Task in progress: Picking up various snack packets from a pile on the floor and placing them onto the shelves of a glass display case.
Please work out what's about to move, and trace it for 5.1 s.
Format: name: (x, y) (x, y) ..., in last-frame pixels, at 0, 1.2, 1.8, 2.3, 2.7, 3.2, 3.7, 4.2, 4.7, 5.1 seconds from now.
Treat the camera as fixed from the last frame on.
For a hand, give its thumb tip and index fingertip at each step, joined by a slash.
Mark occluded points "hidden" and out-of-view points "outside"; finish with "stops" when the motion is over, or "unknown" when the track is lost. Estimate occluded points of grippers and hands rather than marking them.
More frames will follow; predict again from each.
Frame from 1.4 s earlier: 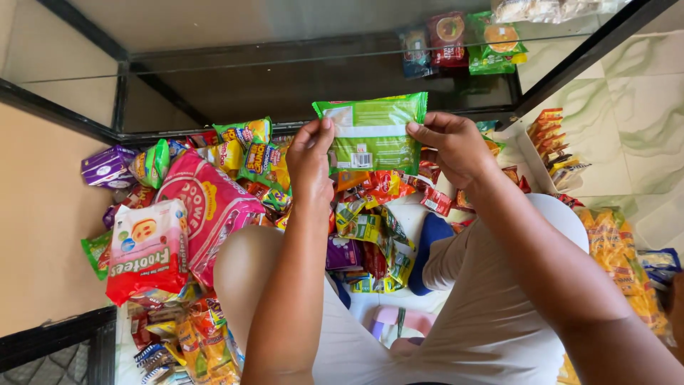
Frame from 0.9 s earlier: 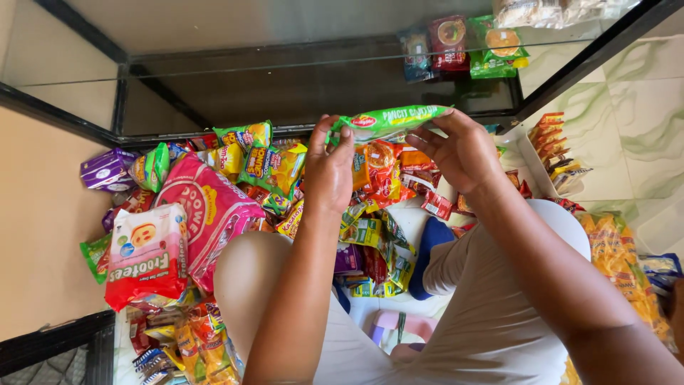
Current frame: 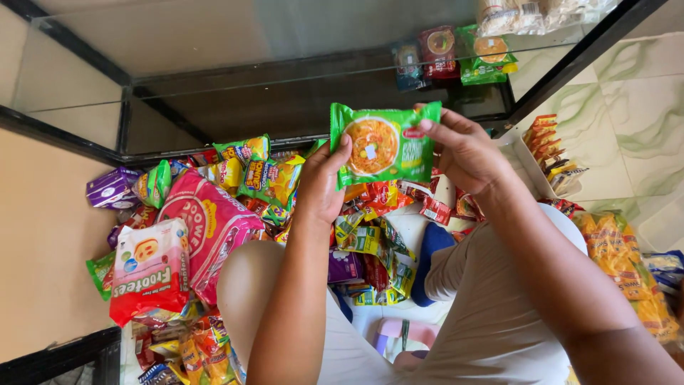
green Pancit Canton noodle packet: (385, 144) (392, 131) (413, 183) (390, 157) (391, 149) (390, 147) (392, 141) stops
left hand: (344, 139)/(353, 134) (344, 138)/(339, 130) (417, 206)/(403, 155) (395, 161)/(389, 149) (389, 154)/(385, 142) (391, 155)/(385, 144) (396, 164)/(389, 147) (391, 161)/(375, 146) stops
right hand: (426, 122)/(417, 109) (426, 122)/(415, 116) (405, 181)/(409, 164) (415, 152)/(420, 135) (415, 153)/(412, 140) (418, 150)/(414, 139) (421, 141)/(416, 132) (413, 158)/(406, 123) (409, 168)/(403, 129) (407, 159)/(407, 132)

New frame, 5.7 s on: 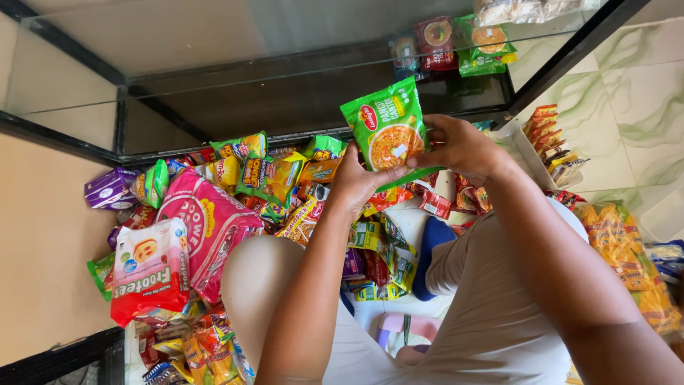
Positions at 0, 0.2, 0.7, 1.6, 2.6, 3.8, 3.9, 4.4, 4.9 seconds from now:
green Pancit Canton noodle packet: (389, 132) (399, 144) (423, 150) (474, 62) (474, 64) (481, 46) stops
green Pancit Canton noodle packet: (479, 130) (479, 130) (479, 130) (479, 130) (479, 130) (469, 152) (467, 155) (408, 121) (373, 132)
left hand: (405, 169)/(383, 140) (401, 161)/(396, 147) (415, 165)/(407, 159) (466, 62)/(464, 54) (465, 55)/(458, 44) (458, 169)/(455, 162) (451, 166)/(449, 160) (376, 133)/(358, 119) (351, 132)/(357, 127)
right hand: (413, 165)/(406, 127) (421, 169)/(412, 130) (438, 165)/(430, 148) (482, 68)/(484, 69) (486, 70)/(489, 68) (475, 159)/(489, 148) (473, 161)/(485, 150) (426, 132)/(419, 116) (390, 144)/(386, 120)

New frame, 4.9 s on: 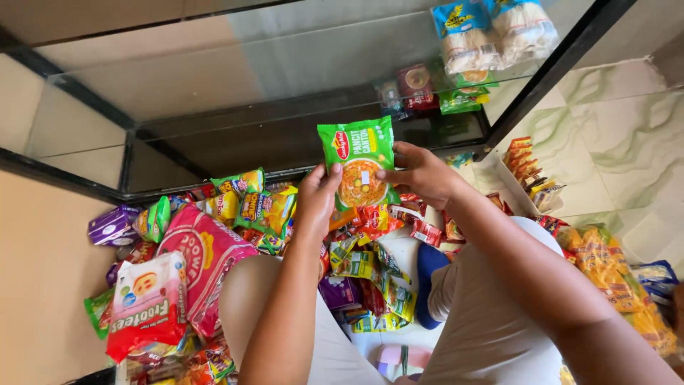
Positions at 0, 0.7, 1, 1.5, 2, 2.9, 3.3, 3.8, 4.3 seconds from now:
green Pancit Canton noodle packet: (360, 164) (337, 152) (349, 146) (386, 154) (409, 170) (416, 122) stops
left hand: (340, 164)/(346, 160) (317, 162)/(327, 161) (329, 154)/(334, 153) (387, 177)/(374, 161) (399, 180)/(391, 174) (406, 140)/(409, 129) (408, 140)/(402, 123) (412, 159)/(411, 153) (407, 198)/(401, 174)
right hand: (377, 175)/(373, 152) (357, 166)/(348, 138) (364, 152)/(361, 133) (401, 167)/(392, 152) (425, 174)/(415, 167) (428, 133)/(435, 124) (433, 135)/(434, 121) (423, 161)/(419, 152) (417, 189)/(415, 185)

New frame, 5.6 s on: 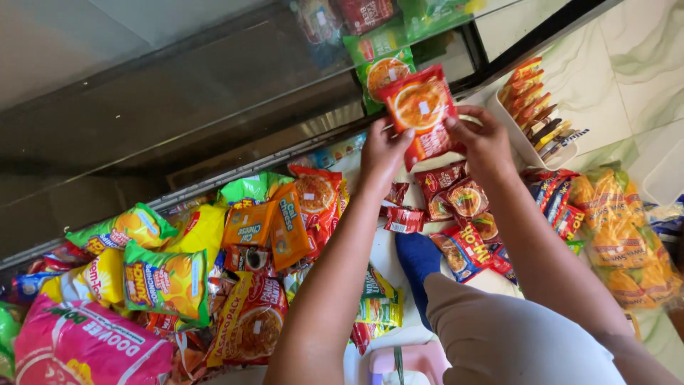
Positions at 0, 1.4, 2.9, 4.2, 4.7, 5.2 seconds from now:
red-orange Pancit Canton noodle packet: (423, 114) (453, 52) (443, 48) stops
dark red spicy beef noodle packet: (394, 196) (394, 196) (353, 171) (326, 67) (339, 79) (339, 79)
small red coffee sachet: (403, 219) (403, 219) (403, 219) (403, 219) (403, 187) (413, 176)
left hand: (411, 129)/(398, 114) (385, 104)/(386, 73) (350, 162)/(351, 162) (329, 92)/(313, 64) (398, 185)/(397, 172) (413, 189)/(392, 162)
right hand: (448, 120)/(450, 112) (450, 84)/(451, 61) (377, 199)/(370, 188) (356, 87)/(341, 70) (402, 199)/(401, 173) (412, 173)/(409, 164)

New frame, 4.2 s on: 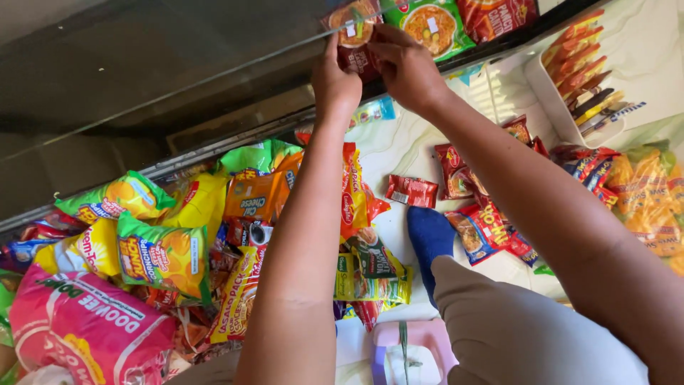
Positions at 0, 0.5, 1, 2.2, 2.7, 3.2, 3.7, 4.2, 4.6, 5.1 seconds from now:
dark red spicy beef noodle packet: (356, 34) (374, 54) (374, 54) (341, 56) (299, 7) outside outside stops
dark red spicy beef noodle packet: (453, 171) (453, 171) hidden (283, 79) (238, 24) outside (229, 7) stops
dark red spicy beef noodle packet: (518, 205) (518, 205) (518, 205) (518, 205) (518, 205) (518, 205) (518, 205) (476, 173) (375, 70) (360, 44)
small red coffee sachet: (411, 191) (425, 180) (440, 173) hidden hidden hidden hidden hidden (449, 208) (449, 208)
left hand: (351, 62)/(334, 26) (421, 177)/(421, 162) (438, 183)/(417, 151) (315, 113)/(294, 75) (269, 72)/(248, 32) (283, 77)/(262, 40) (457, 170)/(458, 152) (446, 173)/(431, 155) (361, 83)/(330, 71) (345, 81)/(330, 40)
right hand: (387, 61)/(371, 38) (423, 192)/(424, 162) (439, 165)/(437, 154) (367, 103)/(350, 69) (336, 70)/(311, 32) (338, 78)/(311, 48) (498, 174)/(499, 140) (472, 154)/(472, 134) (383, 94)/(396, 64) (376, 73)/(365, 36)

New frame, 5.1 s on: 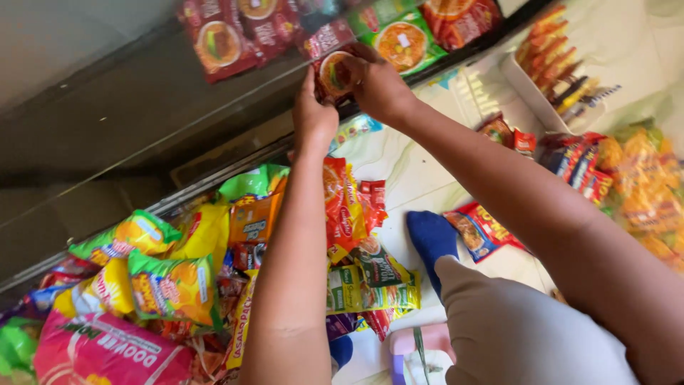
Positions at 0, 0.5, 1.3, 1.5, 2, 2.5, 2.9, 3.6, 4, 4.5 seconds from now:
dark red spicy beef noodle packet: (495, 130) (495, 146) (355, 122) (298, 108) (289, 88) stops
small red coffee sachet: (524, 142) (524, 142) (524, 142) (524, 142) (524, 142) (524, 142) (420, 182) (358, 190) (344, 195) outside
left hand: (330, 96)/(312, 62) (404, 113)/(397, 87) (359, 147)/(346, 135) (303, 126)/(277, 111) (297, 111)/(270, 77) (349, 131)/(348, 106) (412, 178)/(394, 158) (355, 140)/(354, 152) (366, 153)/(341, 153) (366, 177)/(362, 182)
right hand: (355, 86)/(340, 55) (495, 142)/(501, 122) (386, 134)/(397, 86) (332, 115)/(327, 98) (323, 108)/(306, 88) (404, 143)/(395, 121) (438, 191)/(428, 164) (378, 181)/(386, 147) (370, 187)/(383, 153) (387, 216)/(397, 192)

